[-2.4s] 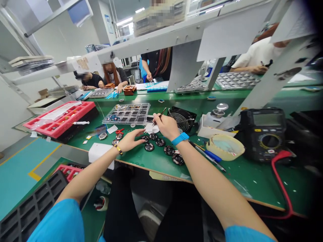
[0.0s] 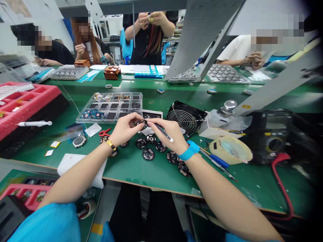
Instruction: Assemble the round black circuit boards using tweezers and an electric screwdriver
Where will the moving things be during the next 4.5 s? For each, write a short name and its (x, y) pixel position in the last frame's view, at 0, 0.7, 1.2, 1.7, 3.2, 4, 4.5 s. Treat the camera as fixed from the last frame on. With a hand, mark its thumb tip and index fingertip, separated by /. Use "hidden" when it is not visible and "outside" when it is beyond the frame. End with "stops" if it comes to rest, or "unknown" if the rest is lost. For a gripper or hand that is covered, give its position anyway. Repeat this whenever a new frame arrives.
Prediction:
black tweezers: (163, 131) (160, 131) (162, 133) (170, 127) (160, 136) (172, 127) (164, 127)
round black circuit board: (143, 124) (144, 126) (146, 124) (145, 117) (143, 121) stops
left hand: (146, 124)/(143, 123) (147, 126)/(144, 125) (147, 124)/(145, 123) (143, 119)/(141, 118) (144, 122)/(144, 116) (144, 121)/(142, 121) (145, 122)/(143, 123)
right hand: (150, 124)/(143, 121) (150, 124)/(146, 125) (150, 123)/(148, 123) (156, 114)/(150, 117) (148, 124)/(147, 125) (161, 113)/(151, 116) (151, 120)/(146, 121)

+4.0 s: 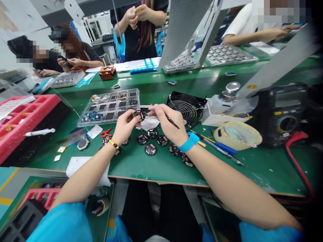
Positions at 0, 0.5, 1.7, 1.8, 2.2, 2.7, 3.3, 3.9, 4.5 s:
black tweezers: (169, 120) (161, 120) (162, 121) (160, 125) (158, 126) (158, 124) (155, 126) (154, 127) (153, 131)
left hand: (142, 117)/(139, 118) (142, 118)/(141, 119) (143, 119)/(141, 120) (144, 120)/(141, 121) (146, 122)/(142, 122) (143, 119)/(140, 119) (140, 121)/(141, 121) (141, 120)/(140, 121) (141, 117)/(139, 118)
right hand: (156, 107)/(148, 111) (148, 115)/(143, 117) (149, 118)/(145, 118) (149, 119)/(145, 120) (150, 120)/(147, 121) (150, 118)/(148, 119) (149, 122)/(150, 123) (149, 123)/(148, 125) (148, 125)/(147, 127)

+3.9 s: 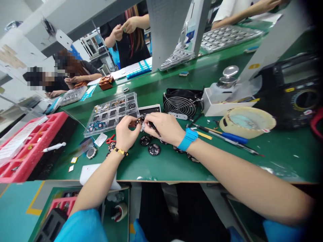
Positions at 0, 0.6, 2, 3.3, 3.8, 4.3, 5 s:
black tweezers: (153, 128) (153, 132) (159, 121) (161, 119) (155, 129) (154, 130) (160, 124)
left hand: (139, 123)/(139, 124) (139, 121)/(138, 122) (141, 123)/(140, 121) (143, 122)/(141, 121) (141, 121)/(140, 119) (140, 120)/(139, 118) (138, 119)/(135, 117)
right hand: (147, 125)/(147, 127) (147, 127)/(146, 129) (145, 118)/(142, 120) (145, 117)/(143, 121) (146, 121)/(145, 121) (145, 123)/(143, 124) (145, 117)/(143, 121)

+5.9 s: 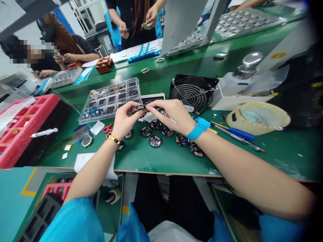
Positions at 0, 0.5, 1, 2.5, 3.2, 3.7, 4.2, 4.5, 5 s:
black tweezers: (164, 114) (167, 110) (166, 113) (166, 109) (170, 108) (159, 120) (159, 117) (162, 115) (162, 123)
left hand: (144, 111)/(143, 108) (145, 113)/(143, 111) (146, 114)/(144, 112) (147, 113)/(145, 111) (148, 113)/(144, 110) (146, 113)/(144, 110) (144, 110)/(143, 105) (138, 101)/(150, 101) (138, 103)/(145, 99)
right hand: (149, 108)/(146, 110) (147, 109)/(147, 115) (149, 112)/(148, 115) (152, 110)/(150, 113) (148, 104)/(149, 109) (148, 109)/(150, 111) (148, 108)/(149, 110) (151, 104)/(151, 106) (147, 110)/(147, 114)

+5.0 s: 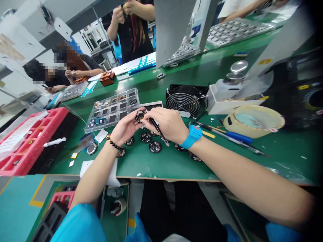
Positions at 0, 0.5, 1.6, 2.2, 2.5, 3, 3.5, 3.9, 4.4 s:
black tweezers: (158, 130) (165, 121) (163, 119) (161, 121) (159, 123) (156, 130) (161, 120) (173, 109) (159, 125)
round black circuit board: (140, 117) (133, 114) (137, 132) stops
small copper-colored flex component: hidden (141, 115) (143, 121) (145, 121) (144, 122) (141, 122) (137, 115) (137, 115) (141, 119)
left hand: (136, 112)/(143, 109) (129, 107)/(140, 106) (143, 124)/(146, 121) (141, 117)/(147, 121) (144, 121)/(145, 124) (140, 121)/(142, 124) (133, 112)/(136, 114) (137, 112)/(137, 116) (142, 116)/(142, 119)
right hand: (144, 119)/(145, 122) (148, 110)/(149, 115) (146, 115)/(148, 118) (145, 118)/(147, 120) (145, 120)/(146, 122) (144, 123)/(145, 125) (149, 113)/(150, 116) (152, 99)/(149, 107) (142, 119)/(143, 119)

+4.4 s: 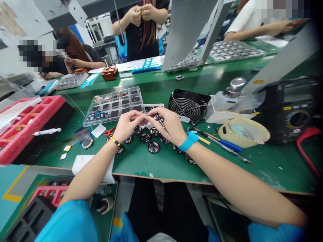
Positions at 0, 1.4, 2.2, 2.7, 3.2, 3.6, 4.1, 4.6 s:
black tweezers: (163, 125) (178, 108) (172, 114) (169, 115) (169, 117) (169, 116) (171, 113) (173, 111)
small copper-colored flex component: (145, 117) (156, 110) (151, 115) (148, 115) (147, 115) (147, 115) (151, 113) (151, 112)
left hand: (148, 115)/(145, 118) (152, 121)/(147, 123) (148, 119)/(150, 117) (146, 118)/(150, 117) (145, 118)/(147, 116) (142, 116)/(143, 115) (131, 105)/(130, 106) (132, 102)/(135, 109)
right hand: (147, 118)/(147, 118) (159, 102)/(161, 103) (152, 109)/(155, 110) (149, 116)/(153, 110) (149, 117)/(154, 110) (150, 116)/(154, 109) (152, 114)/(157, 107) (153, 113)/(157, 105)

